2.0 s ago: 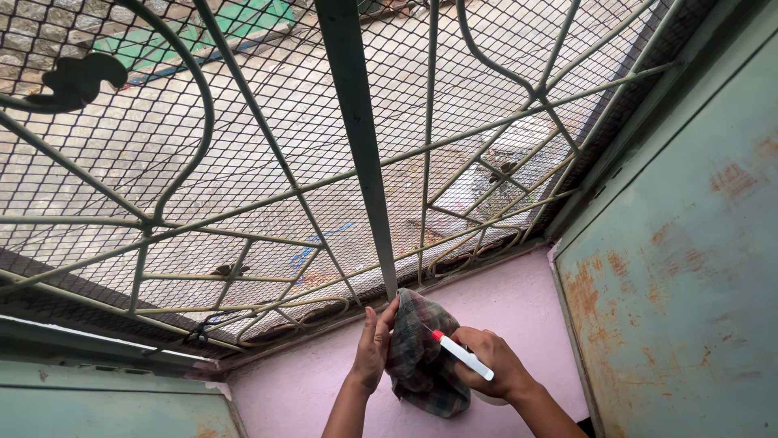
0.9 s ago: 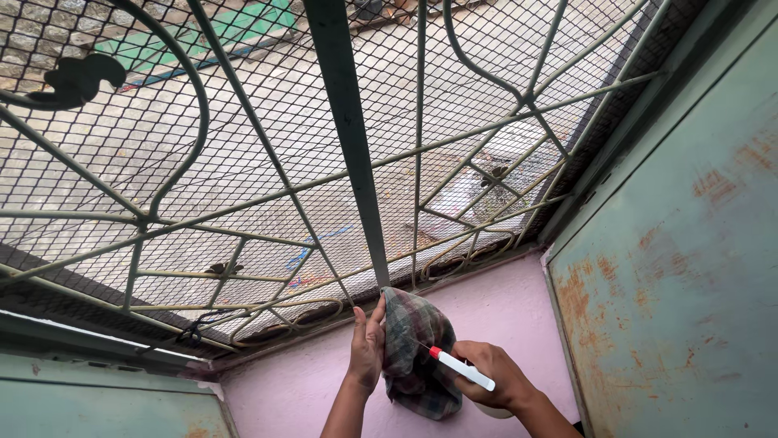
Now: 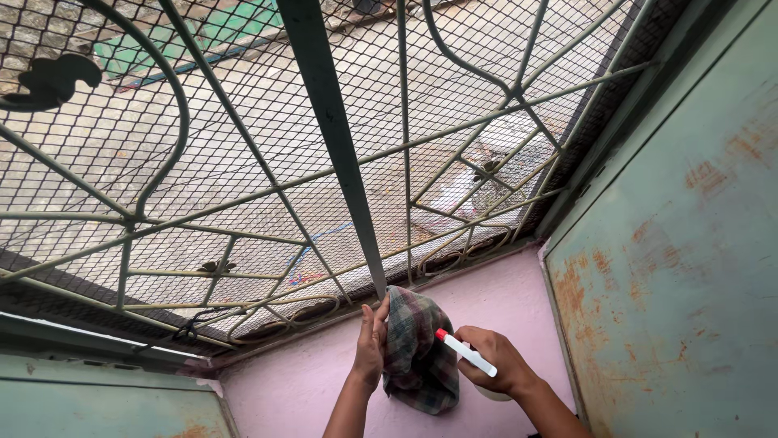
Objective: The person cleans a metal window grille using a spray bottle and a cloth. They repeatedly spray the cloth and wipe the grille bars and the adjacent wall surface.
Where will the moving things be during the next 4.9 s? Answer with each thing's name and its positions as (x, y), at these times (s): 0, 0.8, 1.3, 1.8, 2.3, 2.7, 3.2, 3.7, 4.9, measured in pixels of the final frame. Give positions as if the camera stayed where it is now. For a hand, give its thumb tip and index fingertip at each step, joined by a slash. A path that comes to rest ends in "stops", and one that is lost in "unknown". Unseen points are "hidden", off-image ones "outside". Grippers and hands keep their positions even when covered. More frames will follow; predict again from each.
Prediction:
plaid cleaning cloth: (418, 350) (425, 352) (428, 352) (423, 331) (360, 186) (354, 164) (388, 281) (402, 312) (396, 342)
white spray bottle with red nozzle: (481, 367) (486, 342) (491, 331) stops
left hand: (363, 304)/(391, 296) (408, 324)/(398, 296) (415, 336)/(402, 293) (402, 301)/(384, 272) (362, 267)/(380, 259) (339, 258)/(346, 245) (347, 290)/(347, 278) (372, 268)/(361, 250) (368, 269)/(367, 261)
right hand: (461, 361)/(459, 348) (467, 343)/(490, 302) (525, 332)/(520, 295) (430, 333)/(420, 322) (337, 212)/(358, 162) (331, 199)/(327, 158) (375, 302)/(367, 277) (410, 304)/(415, 284) (381, 307)/(389, 298)

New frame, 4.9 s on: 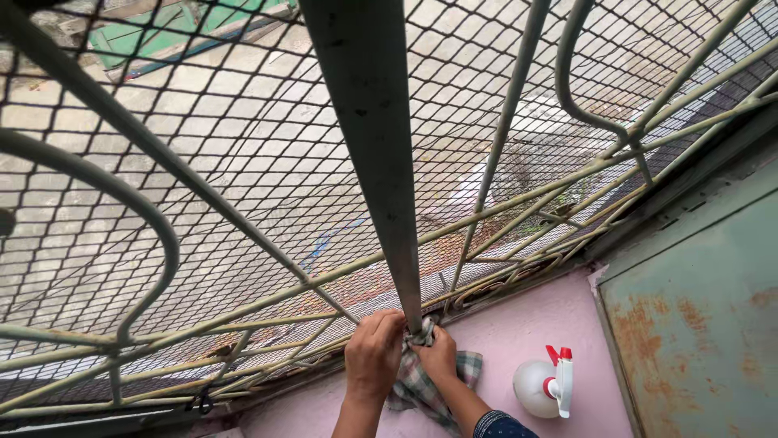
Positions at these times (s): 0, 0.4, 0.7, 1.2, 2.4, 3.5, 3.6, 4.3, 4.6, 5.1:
plaid cleaning cloth: (428, 384) (437, 367) (435, 369) (445, 376) (541, 315) (459, 326) (440, 332) (487, 256) (491, 296) (506, 329)
left hand: (403, 327)/(402, 317) (408, 330)/(403, 321) (409, 333)/(402, 323) (405, 340)/(401, 330) (404, 336)/(400, 326) (410, 338)/(403, 329) (408, 338)/(402, 330) (400, 337)/(398, 325) (405, 342)/(403, 327) (406, 342)/(404, 325)
right hand: (410, 342)/(419, 330) (440, 340)/(448, 323) (437, 339)/(442, 317) (441, 350)/(451, 332) (580, 264)/(594, 263) (446, 324)/(462, 307) (433, 333)/(447, 313) (461, 275)/(454, 252) (458, 307)/(449, 284) (529, 292)/(550, 265)

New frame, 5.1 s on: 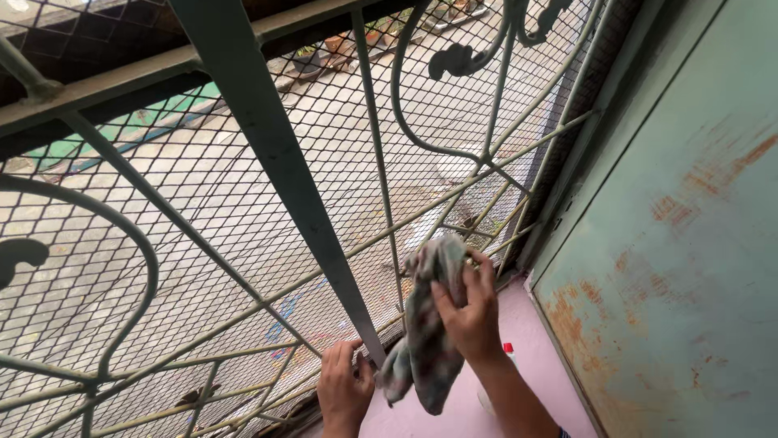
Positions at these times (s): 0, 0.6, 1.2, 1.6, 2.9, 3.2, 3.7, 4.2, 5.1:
plaid cleaning cloth: (428, 319) (434, 317) (436, 315) (463, 280) (488, 254) (504, 216) (441, 306) (465, 298) (411, 329)
right hand: (438, 285)/(449, 262) (445, 269)/(450, 247) (453, 263)/(458, 242) (470, 260)/(472, 243) (500, 220)/(507, 195) (512, 215)/(524, 191) (451, 284)/(456, 272) (500, 266)/(510, 253) (394, 337)/(393, 321)

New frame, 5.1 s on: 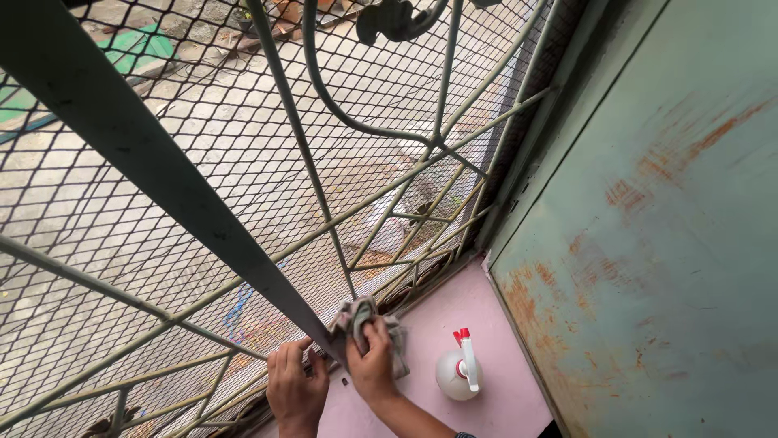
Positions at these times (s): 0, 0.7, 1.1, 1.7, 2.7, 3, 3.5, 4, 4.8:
plaid cleaning cloth: (368, 328) (395, 326) (391, 349) (383, 371) (417, 406) (413, 393) (412, 390) (414, 388) (417, 395)
white spray bottle with red nozzle: (458, 370) (458, 370) (458, 370) (458, 370) (458, 370) (493, 417) (500, 416) outside (502, 435)
left hand: (314, 352)/(306, 342) (307, 358)/(305, 342) (310, 354)/(308, 339) (317, 366)/(309, 343) (393, 361)/(396, 357) (388, 352)/(393, 349) (389, 343)/(392, 339) (389, 339)/(395, 339) (399, 352)/(399, 344)
right hand: (350, 337)/(349, 320) (410, 287)/(418, 291) (361, 343)/(376, 323) (366, 372)/(376, 366) (502, 394)/(500, 342) (454, 392)/(462, 329) (471, 383)/(448, 345) (472, 414)/(448, 385) (473, 404)/(456, 385)

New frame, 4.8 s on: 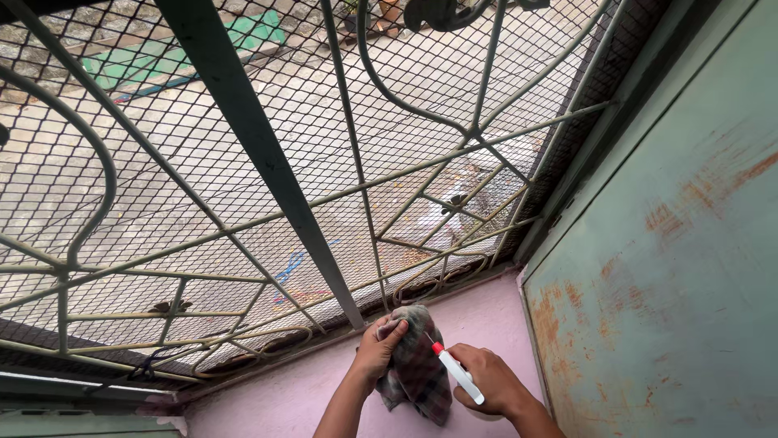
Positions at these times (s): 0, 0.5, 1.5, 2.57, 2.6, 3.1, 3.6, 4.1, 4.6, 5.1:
plaid cleaning cloth: (415, 365) (414, 365) (414, 365) (415, 363) (414, 363) (435, 347) (427, 352) (455, 346) (493, 263) (494, 196)
white spray bottle with red nozzle: (469, 386) (470, 384) (476, 386) (464, 390) (465, 390) (486, 381) (491, 364) stops
left hand: (406, 322)/(408, 318) (406, 326)/(408, 322) (398, 320)/(403, 319) (403, 316)/(406, 316) (403, 316)/(407, 315) (409, 305)/(420, 309) (405, 311)/(418, 315) (421, 315)/(405, 299) (422, 286)/(427, 268) (464, 174)/(476, 156)
right hand: (462, 382)/(450, 362) (462, 384)/(455, 367) (466, 387)/(457, 367) (459, 391)/(449, 369) (461, 391)/(451, 370) (473, 389)/(481, 336) (465, 349)/(462, 333) (488, 321)/(463, 318) (528, 233)/(520, 235) (483, 190)/(499, 166)

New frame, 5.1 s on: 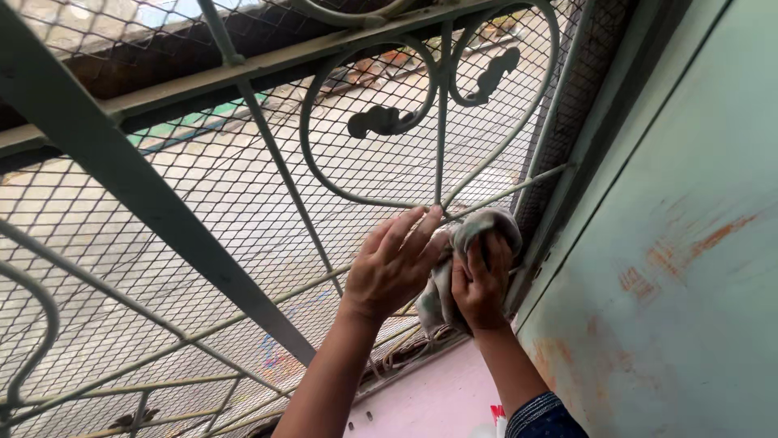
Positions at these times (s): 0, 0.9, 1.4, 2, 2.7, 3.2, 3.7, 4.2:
plaid cleaning cloth: (468, 262) (442, 315) (477, 308) (498, 301) (474, 330) (416, 366) (445, 339) hidden
right hand: (456, 254)/(469, 232) (469, 289)/(496, 271) (509, 266)/(527, 247) (511, 273)/(532, 250) (497, 302)/(512, 286) (443, 334)/(445, 318) (471, 312)/(482, 302) (352, 423)/(353, 392)

